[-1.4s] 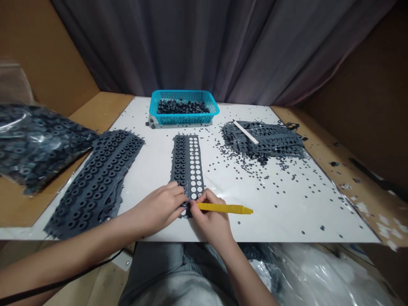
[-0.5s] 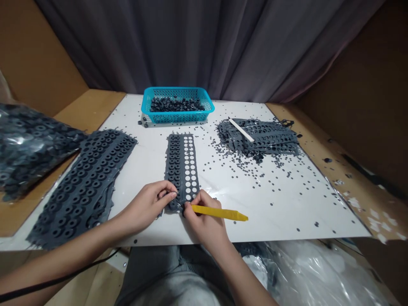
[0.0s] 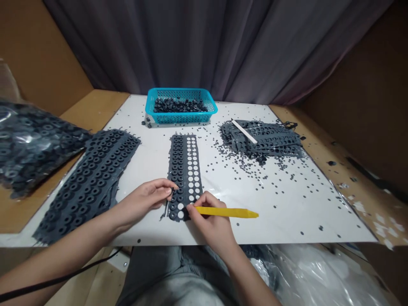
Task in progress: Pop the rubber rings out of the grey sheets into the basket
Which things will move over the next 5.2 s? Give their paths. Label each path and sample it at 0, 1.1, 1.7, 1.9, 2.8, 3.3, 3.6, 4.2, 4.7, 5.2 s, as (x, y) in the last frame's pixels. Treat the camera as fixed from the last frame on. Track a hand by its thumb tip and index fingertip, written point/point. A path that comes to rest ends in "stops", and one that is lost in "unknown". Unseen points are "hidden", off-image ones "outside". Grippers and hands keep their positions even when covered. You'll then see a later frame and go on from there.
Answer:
yellow craft knife: (223, 212) (219, 202) (217, 199) (217, 199) (217, 194) (214, 191) (218, 207) (246, 161) (245, 168) (215, 181)
left hand: (173, 188)/(176, 190) (179, 199)/(182, 196) (180, 197)/(181, 205) (180, 192)/(182, 199) (178, 178)/(180, 188) (176, 178)/(179, 191) (182, 180)/(186, 190) (168, 92)/(172, 96) (175, 126)/(174, 123) (176, 192)/(181, 186)
right hand: (190, 205)/(197, 211) (198, 200)/(195, 202) (198, 198)/(198, 202) (198, 197)/(198, 203) (196, 191)/(195, 193) (196, 191)/(195, 194) (198, 188)/(196, 189) (239, 151)/(248, 153) (226, 158)/(218, 153) (190, 183)/(194, 183)

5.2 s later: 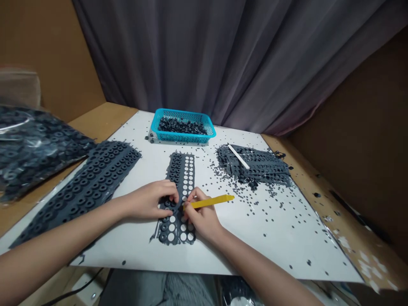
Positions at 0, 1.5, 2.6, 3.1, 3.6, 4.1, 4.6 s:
left hand: (170, 211)/(176, 205) (170, 212)/(171, 217) (175, 188)/(175, 197) (174, 188)/(176, 199) (166, 199)/(175, 193) (174, 202)/(173, 211) (177, 193)/(175, 197)

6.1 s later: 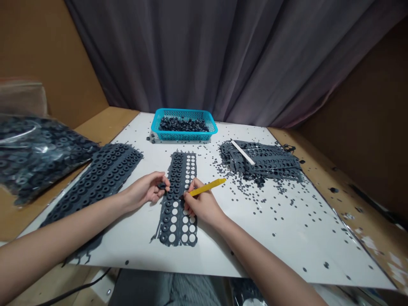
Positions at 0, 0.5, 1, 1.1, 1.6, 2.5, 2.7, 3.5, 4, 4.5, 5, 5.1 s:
yellow craft knife: (205, 188) (205, 189) (204, 189) (205, 189) (209, 188) (206, 191) (206, 190) (215, 211) (183, 240) (181, 247) (197, 232) (214, 216)
handful of dark rubber rings: (161, 186) (164, 186) (167, 185) (167, 184) (163, 182) hidden hidden (169, 181) (161, 180) (162, 186) stops
left hand: (168, 175)/(169, 185) (176, 196)/(177, 201) (177, 187)/(175, 192) (177, 184)/(175, 188) (177, 183)/(178, 189) (179, 193)/(179, 195) (178, 191)/(177, 196) (174, 174)/(178, 176) (164, 173)/(170, 176) (166, 177)/(175, 177) stops
right hand: (185, 193)/(191, 191) (186, 195)/(190, 192) (186, 193)/(191, 193) (186, 194)/(191, 192) (185, 187)/(193, 188) (186, 190)/(191, 190) (186, 191)/(192, 190) (191, 191)/(188, 194) (175, 238)/(177, 238) (174, 244)/(174, 243) (180, 229)/(185, 221) (192, 200)/(185, 197)

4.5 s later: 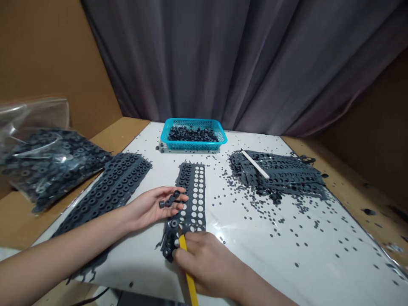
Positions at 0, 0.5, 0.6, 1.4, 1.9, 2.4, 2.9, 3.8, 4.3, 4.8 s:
yellow craft knife: (189, 272) (207, 258) (227, 240) (215, 193) (214, 194) (215, 193) (215, 194) (216, 194) (203, 206) (209, 203)
handful of dark rubber rings: (170, 200) (169, 200) (168, 199) (179, 190) (177, 189) (176, 188) (174, 187) (177, 190) (178, 191) (174, 194)
left hand: (175, 190)/(184, 191) (173, 193)/(184, 190) (173, 190)/(182, 189) (184, 195)/(188, 195) (188, 202)/(186, 203) (187, 192)/(184, 197) (187, 192)/(184, 197) (185, 187)/(179, 194) (187, 184)/(181, 193) (184, 178)/(187, 190)
right hand: (182, 267)/(181, 266) (189, 253)/(194, 243) (201, 219)/(194, 214) (199, 194)/(194, 201) (198, 193)/(194, 203) (199, 192)/(195, 203) (199, 193)/(195, 202) (198, 193)/(194, 202) (185, 194)/(197, 190) (187, 189)/(201, 187)

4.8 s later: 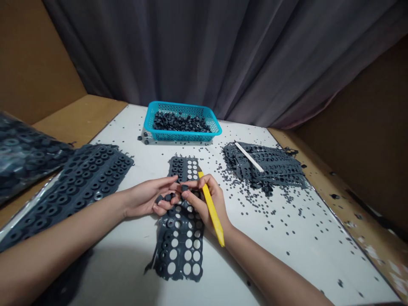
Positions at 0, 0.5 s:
yellow craft knife: (212, 208) (201, 265)
handful of dark rubber rings: (166, 198) (159, 182)
left hand: (178, 178)/(182, 192) (170, 172)/(172, 174)
right hand: (184, 193)/(200, 189) (173, 285)/(183, 257)

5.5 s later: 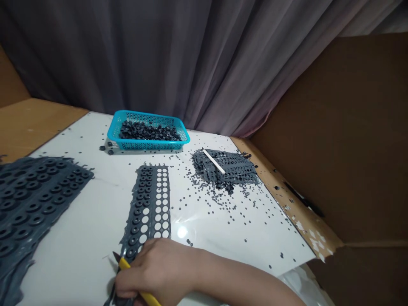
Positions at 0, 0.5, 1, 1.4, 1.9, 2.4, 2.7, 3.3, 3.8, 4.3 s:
yellow craft knife: (139, 286) (137, 285) (180, 248) (185, 211) (181, 215) (181, 220) (188, 213) (180, 192) (173, 195) (176, 192)
right hand: outside/(136, 297) (134, 305)/(137, 294) (142, 260)/(158, 239) (163, 203)/(170, 202) (158, 206)/(168, 205) (158, 211)/(167, 209) (165, 203)/(172, 203) (162, 186)/(155, 200) (157, 190)/(155, 204) (161, 188)/(155, 201)

